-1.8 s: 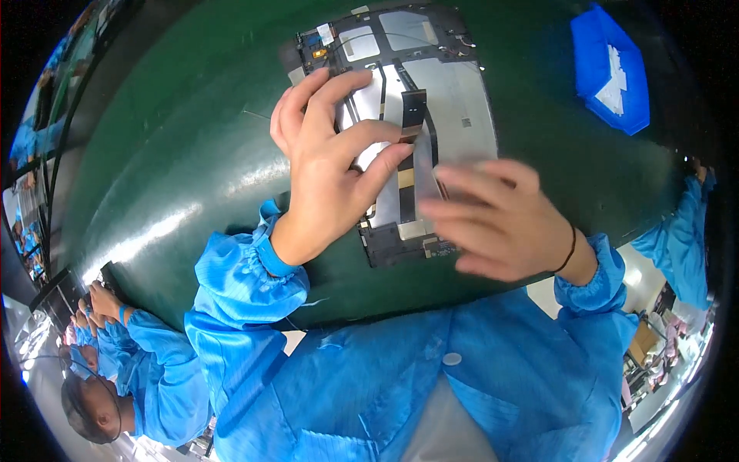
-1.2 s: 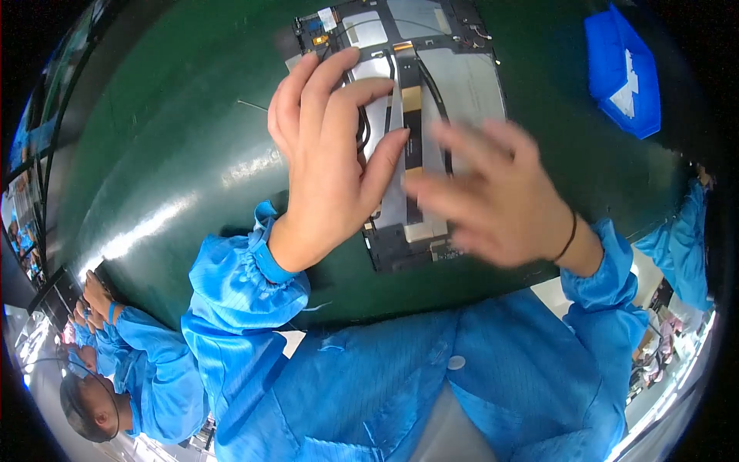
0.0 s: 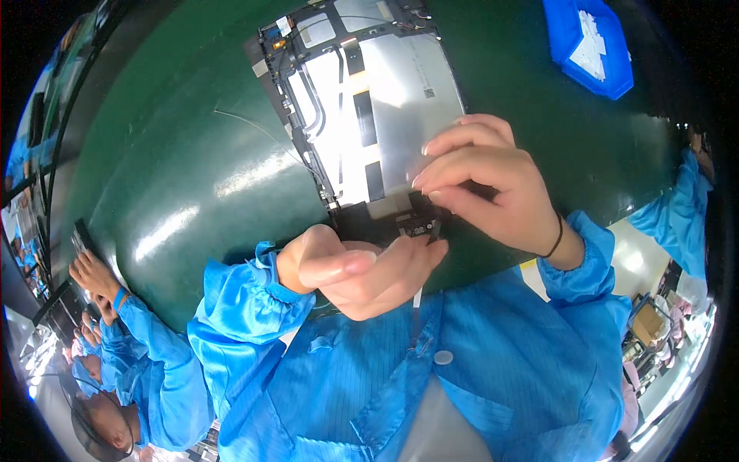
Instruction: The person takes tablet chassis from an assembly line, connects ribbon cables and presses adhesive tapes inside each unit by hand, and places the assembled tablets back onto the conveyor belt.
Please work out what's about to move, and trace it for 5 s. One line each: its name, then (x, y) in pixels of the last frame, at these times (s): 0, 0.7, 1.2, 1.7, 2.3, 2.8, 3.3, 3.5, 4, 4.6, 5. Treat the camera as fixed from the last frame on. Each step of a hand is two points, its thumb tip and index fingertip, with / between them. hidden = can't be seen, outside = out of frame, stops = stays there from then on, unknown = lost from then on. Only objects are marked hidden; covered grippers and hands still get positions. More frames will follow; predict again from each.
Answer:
black tablet chassis with silver plate: (364, 115) (385, 131) (403, 137) (397, 137) (392, 136) (391, 138) (389, 140) (390, 141) (382, 141) (392, 132) (387, 106)
left hand: (415, 254)/(431, 246) (431, 149)/(424, 138) (434, 141)/(419, 133) (429, 138)/(416, 127) (418, 135)/(412, 124) (415, 135)/(408, 125) (410, 139)/(403, 129) (410, 141)/(405, 131) (421, 138)/(409, 129) (413, 135)/(318, 29) (410, 179)/(403, 93)
right hand: (445, 195)/(439, 187) (551, 149)/(555, 134) (466, 220)/(459, 202) (464, 214)/(459, 197) (457, 207)/(451, 192) (456, 207)/(451, 192) (454, 207)/(446, 193) (454, 210)/(448, 195) (449, 217)/(440, 201) (450, 192)/(435, 142) (482, 126)/(481, 89)

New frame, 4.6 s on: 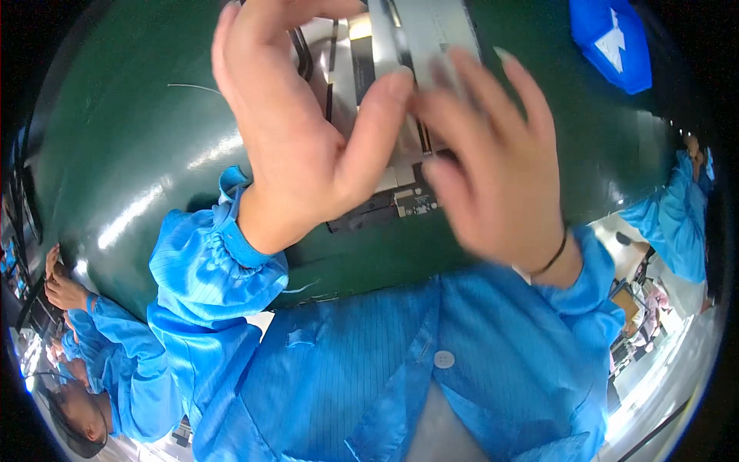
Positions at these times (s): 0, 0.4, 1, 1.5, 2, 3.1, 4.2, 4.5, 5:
black tablet chassis with silver plate: (379, 90) (356, 70) (297, 62) outside outside (109, 34) stops
left hand: (414, 81)/outside (398, 142)/(399, 41) (351, 171)/(261, 89) (303, 171)/(218, 101) (350, 143)/(345, 98) (404, 144)/(414, 139) (402, 114)/(414, 109) (398, 111)/(411, 106) (395, 119)/(409, 113)
right hand: (446, 159)/(433, 100) (488, 89)/(492, 48) (420, 101)/(442, 51) outside outside (323, 83)/(305, 99) (327, 58)/(308, 68) (326, 57)/(303, 64) (328, 63)/(307, 74)

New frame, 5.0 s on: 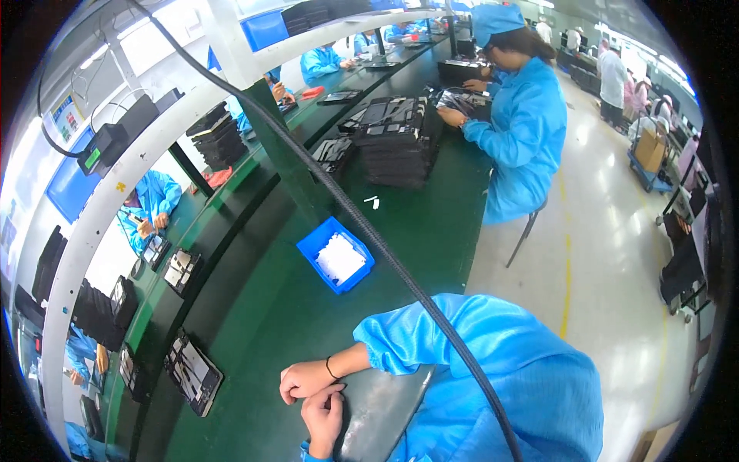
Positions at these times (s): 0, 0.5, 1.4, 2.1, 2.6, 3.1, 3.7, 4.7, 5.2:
left hand: (335, 394)/(339, 387) (339, 395)/(343, 389) (361, 391)/(367, 379) (362, 387)/(368, 378) (362, 386)/(368, 375) (362, 384)/(367, 374) (362, 380)/(367, 371) stops
right hand: (295, 394)/(293, 403) (297, 398)/(296, 406) (322, 390)/(317, 399) stops

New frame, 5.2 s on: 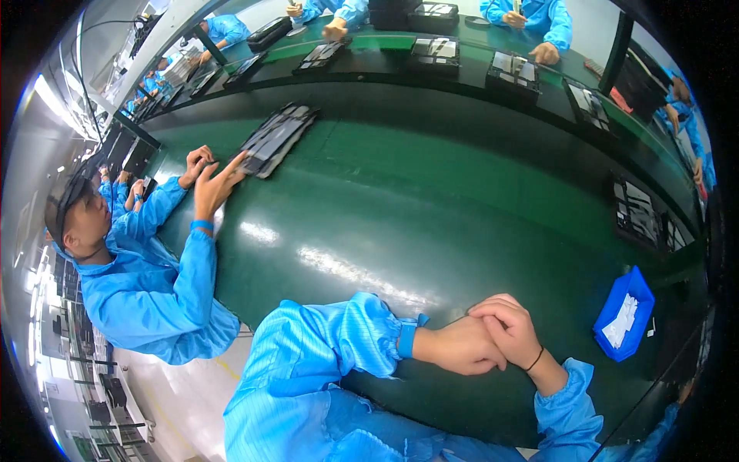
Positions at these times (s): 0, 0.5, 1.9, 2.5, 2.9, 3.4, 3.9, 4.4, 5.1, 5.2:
black tablet chassis with silver plate: (636, 213) (636, 213) (600, 208) (512, 230) (485, 295) (480, 294) (483, 288) (487, 297) (485, 300) (478, 295)
left hand: (490, 365)/(501, 367) (483, 365)/(496, 369) (498, 356)/(504, 358) (465, 302)/(454, 235) (434, 364)/(431, 299) (460, 327)/(465, 318) (445, 352)/(451, 356) (475, 307)/(477, 297) (471, 305)/(471, 295) (470, 304)/(468, 293)
right hand: (487, 316)/(476, 314) (482, 319)/(471, 314) (624, 176)/(621, 168) (561, 228)/(555, 214) (518, 321)/(541, 288) (510, 342)/(509, 324) (466, 345)/(472, 339) (628, 303)/(627, 300) (598, 323)/(605, 306) (510, 364)/(515, 338)

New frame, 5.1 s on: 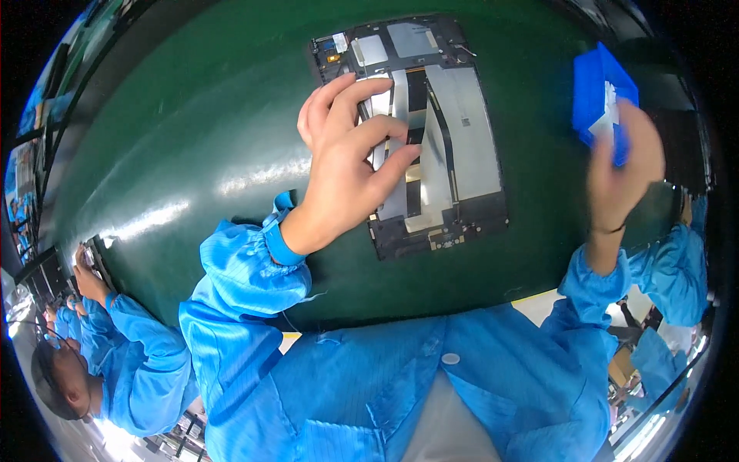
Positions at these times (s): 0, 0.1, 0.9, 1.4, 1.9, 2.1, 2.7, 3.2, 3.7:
black tablet chassis with silver plate: (416, 136) (403, 134) (395, 133) (398, 118) (406, 125) (416, 137) (401, 137) (395, 138) (395, 138)
left hand: (401, 153)/(393, 142) (399, 153)/(387, 142) (378, 132)/(362, 84) (433, 208)/(442, 206) (431, 238)/(444, 243) (437, 178)/(438, 173) (432, 160)/(423, 155) (426, 159)/(418, 152) (428, 160)/(408, 147)
right hand: (588, 123)/(592, 101) (495, 208)/(487, 174) (448, 190)/(430, 143) (454, 203)/(454, 189) (489, 157)/(490, 155) (612, 107)/(616, 102) (486, 209)/(486, 197) (456, 220)/(455, 208) (458, 220)/(456, 208)

